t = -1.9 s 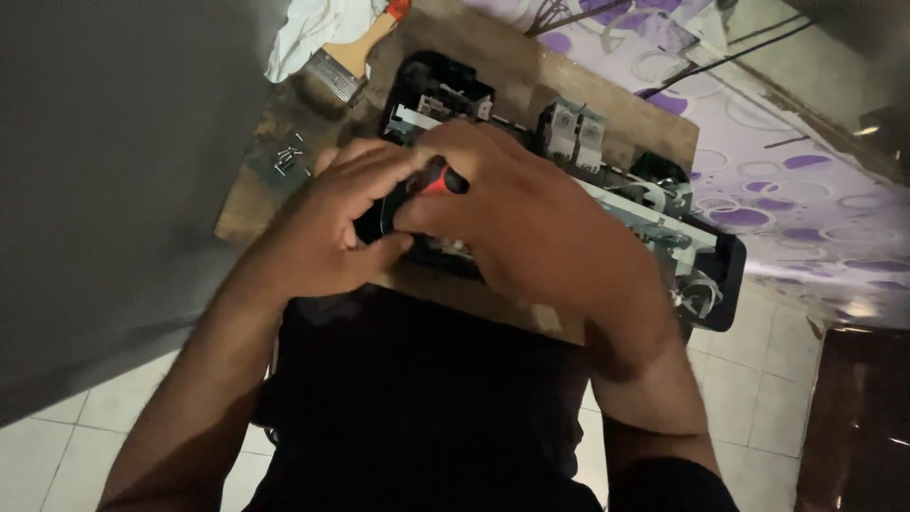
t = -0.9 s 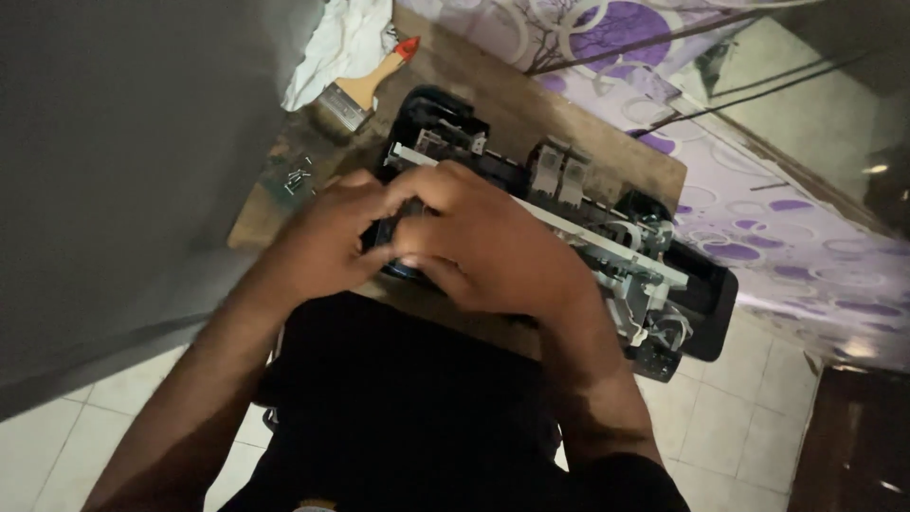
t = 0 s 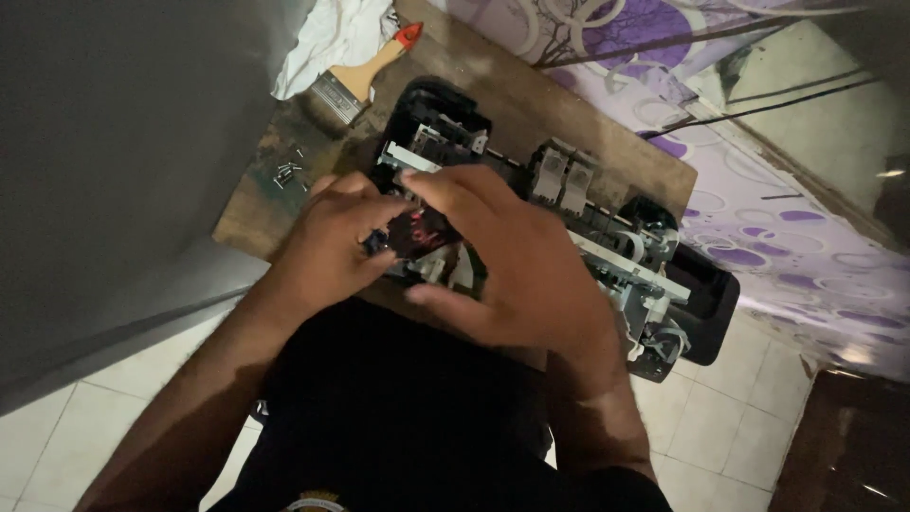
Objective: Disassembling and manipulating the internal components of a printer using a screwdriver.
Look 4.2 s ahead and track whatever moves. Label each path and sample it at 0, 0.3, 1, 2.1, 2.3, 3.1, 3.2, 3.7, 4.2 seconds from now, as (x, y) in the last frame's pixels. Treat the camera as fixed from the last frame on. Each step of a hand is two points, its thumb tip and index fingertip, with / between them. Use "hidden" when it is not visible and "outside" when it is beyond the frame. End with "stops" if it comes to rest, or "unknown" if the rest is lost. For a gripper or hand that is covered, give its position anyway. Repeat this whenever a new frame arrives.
black and red screwdriver: (417, 232) (424, 213) (427, 244) (439, 242) (435, 236) (438, 221) stops
left hand: (394, 256)/(415, 208) (399, 257)/(416, 197) (397, 252)/(425, 178) (402, 252)/(426, 183) (414, 253)/(427, 182) (416, 249)/(417, 185) stops
right hand: (408, 285)/(412, 183) (438, 235)/(409, 218) (442, 259)/(418, 219) (423, 252)/(446, 168) (403, 255)/(460, 161) (410, 238)/(453, 165) (412, 239)/(440, 172) (406, 240)/(427, 179) (406, 241)/(425, 178)

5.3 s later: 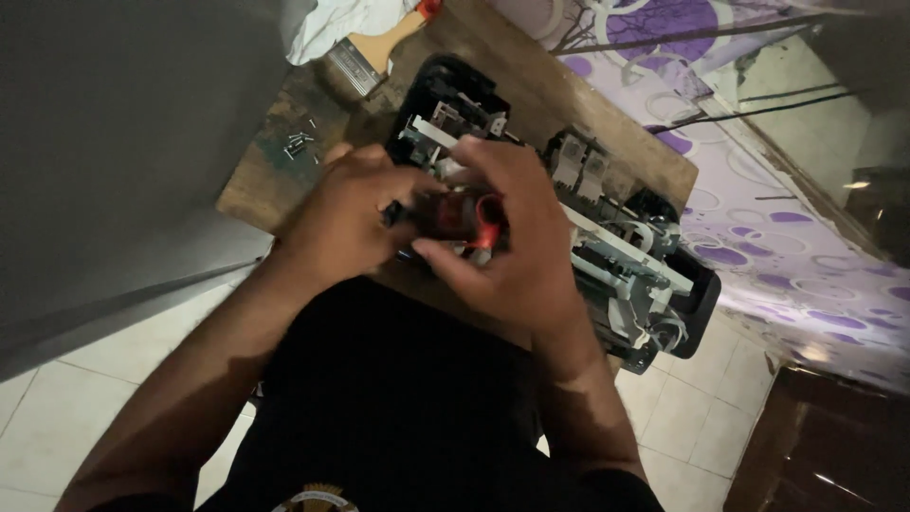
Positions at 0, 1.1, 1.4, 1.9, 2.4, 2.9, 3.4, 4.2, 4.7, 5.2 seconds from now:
black and red screwdriver: (458, 218) (493, 224) (514, 235) (595, 254) (611, 276) (634, 281) (640, 314) (638, 319) (600, 372) (608, 340)
open printer chassis: (542, 216) (542, 216) (542, 216) (542, 216) (542, 216) (542, 216) (542, 216) (542, 216) (539, 213) (527, 237)
small metal screw: hidden hidden hidden hidden (443, 219) (306, 168) (323, 154) stops
left hand: (426, 227)/(442, 191) (445, 240)/(458, 187) (454, 259)/(468, 202) (405, 251)/(409, 181) (453, 240)/(454, 223) (314, 172)/(315, 150) (399, 253)/(388, 215) (454, 267)/(451, 243) (403, 130)/(416, 95) (381, 177)/(400, 173)
right hand: (416, 238)/(468, 142) (469, 206)/(501, 166) (483, 211)/(517, 173) (590, 231)/(651, 194) (615, 261)/(728, 212) (660, 250)/(761, 217) (674, 289)/(714, 280) (567, 336)/(604, 276) (550, 370)/(590, 319) (565, 350)/(589, 324)

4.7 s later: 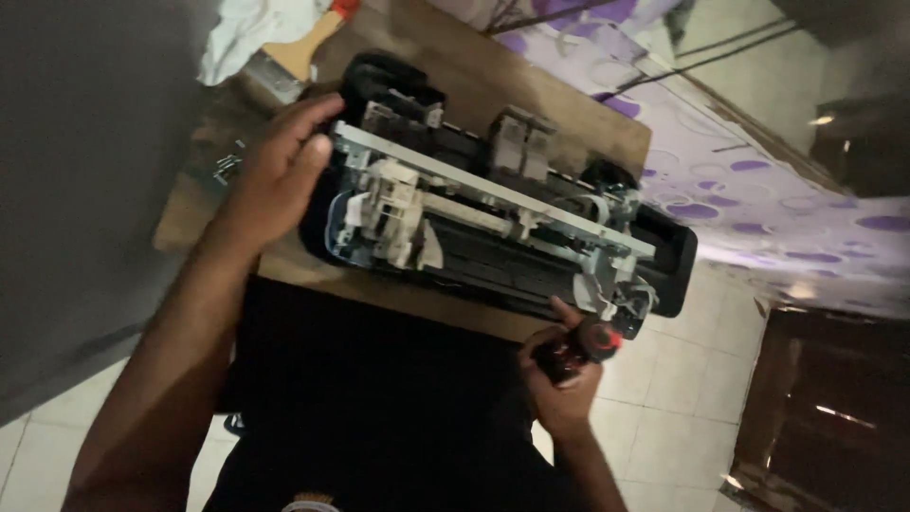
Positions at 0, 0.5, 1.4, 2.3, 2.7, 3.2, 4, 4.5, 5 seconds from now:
black and red screwdriver: (573, 351) (580, 317) (640, 209) (642, 216) (673, 272) (670, 273) (531, 264) (496, 276) (497, 256)
open printer chassis: (486, 202) (484, 230) (507, 246) (510, 239) (540, 252) (527, 231) (536, 254) stops
left hand: (326, 140)/(339, 101) (317, 191)/(339, 183) (423, 395)/(423, 381) (413, 375)/(412, 368) (398, 320)/(420, 321) (397, 249)/(414, 214) (461, 294)/(451, 283) (447, 270)/(453, 257) (441, 263)/(450, 254)
right hand: (524, 357)/(557, 300) (540, 333)/(560, 304) (602, 227)/(610, 221) (609, 238)/(619, 241) (631, 286)/(642, 289) (640, 283)/(654, 275) (464, 295)/(516, 225) (444, 290)/(485, 249) (441, 270)/(487, 231)

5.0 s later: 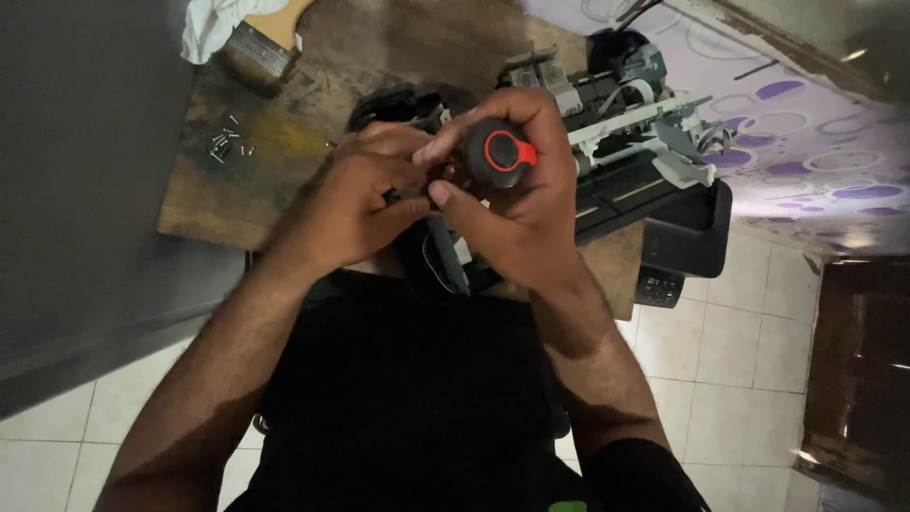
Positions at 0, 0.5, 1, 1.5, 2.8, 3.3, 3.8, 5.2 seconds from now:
black and red screwdriver: (489, 156) (481, 152) (488, 167) (483, 186) (492, 166) (479, 160) (490, 160) (478, 160)
left hand: (441, 205)/(449, 194) (437, 193)/(439, 197) (433, 209)/(449, 188) (450, 204)/(444, 189) (451, 213)/(460, 150) (433, 205)/(456, 155) (446, 199)/(454, 191) (425, 193)/(437, 197)
right hand: (430, 183)/(474, 128) (421, 179)/(466, 122) (438, 163)/(453, 162) (406, 215)/(431, 140) (432, 155)/(457, 104) (422, 164)/(461, 88) (431, 169)/(491, 63) (400, 179)/(482, 48)

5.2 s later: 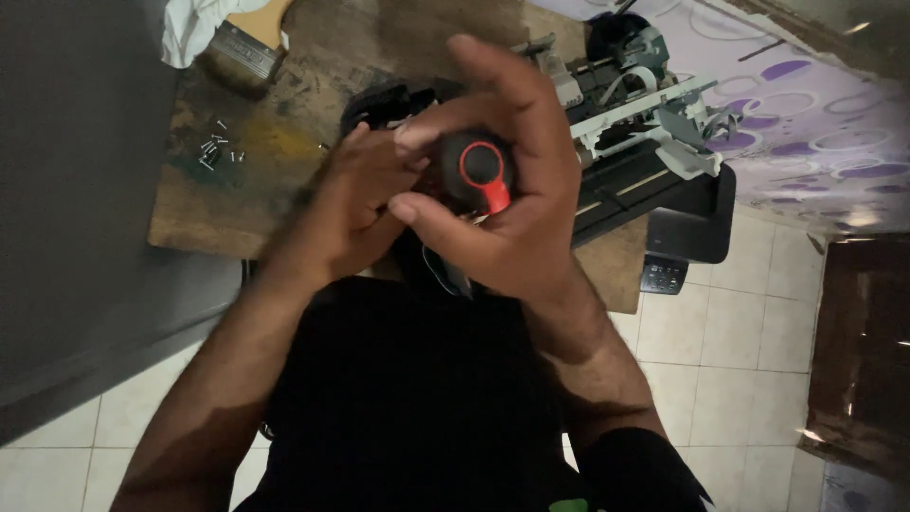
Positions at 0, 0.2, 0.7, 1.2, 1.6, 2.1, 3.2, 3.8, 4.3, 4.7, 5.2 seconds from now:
black and red screwdriver: (472, 168) (490, 165) (458, 165) (482, 185) (503, 192) (571, 243) (683, 261) (709, 280) (712, 284) (636, 281) (490, 277)
left hand: (418, 199)/(432, 200) (435, 198)/(427, 195) (427, 204)/(407, 202) (401, 206)/(398, 186) (405, 242)/(393, 209) (433, 266)/(417, 243) (224, 166)/(224, 147) (232, 167)/(225, 143) (217, 165)/(223, 149) (347, 246)/(363, 232) (468, 326)/(450, 242)
right hand: (391, 190)/(471, 50) (405, 183)/(498, 42) (396, 195)/(463, 75) (416, 197)/(438, 144) (433, 200)/(465, 145) (515, 246)/(591, 186) (698, 271)/(756, 226) (726, 282)/(782, 244) (734, 281)/(780, 250) (678, 288)/(681, 225) (519, 305)/(519, 228)

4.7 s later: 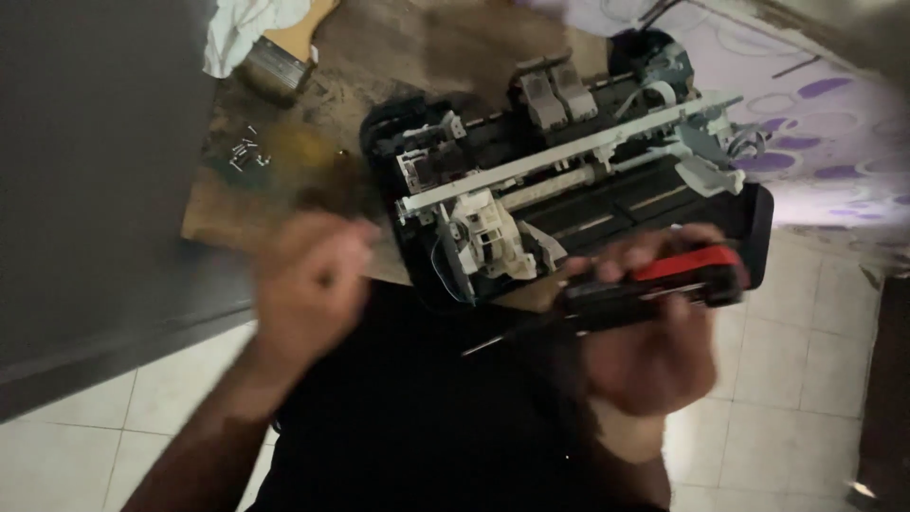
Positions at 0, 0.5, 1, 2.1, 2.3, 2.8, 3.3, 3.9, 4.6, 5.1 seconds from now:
black and red screwdriver: (633, 294) (483, 281) outside (351, 31) stops
open printer chassis: (555, 162) (555, 162) (555, 162) (551, 167) (551, 166) (538, 171) (542, 178) (516, 219) (510, 209) (510, 210)
left hand: (357, 247)/(373, 235) (466, 331)/(452, 247) (317, 22)/outside (388, 168)/(362, 123) (376, 159)/(358, 116) (378, 162)/(363, 114) (367, 166)/(351, 122) (381, 109)/(379, 70) (374, 115)/(380, 86) (377, 115)/(384, 89)
right hand: (675, 304)/(684, 241) (501, 307)/(511, 233) (625, 298)/(639, 245) (772, 258)/(769, 233) (735, 242)/(726, 221) (752, 221)/(731, 210) (794, 200)/(724, 200) (693, 349)/(693, 320) (659, 223)/(669, 202) (652, 225)/(664, 205)

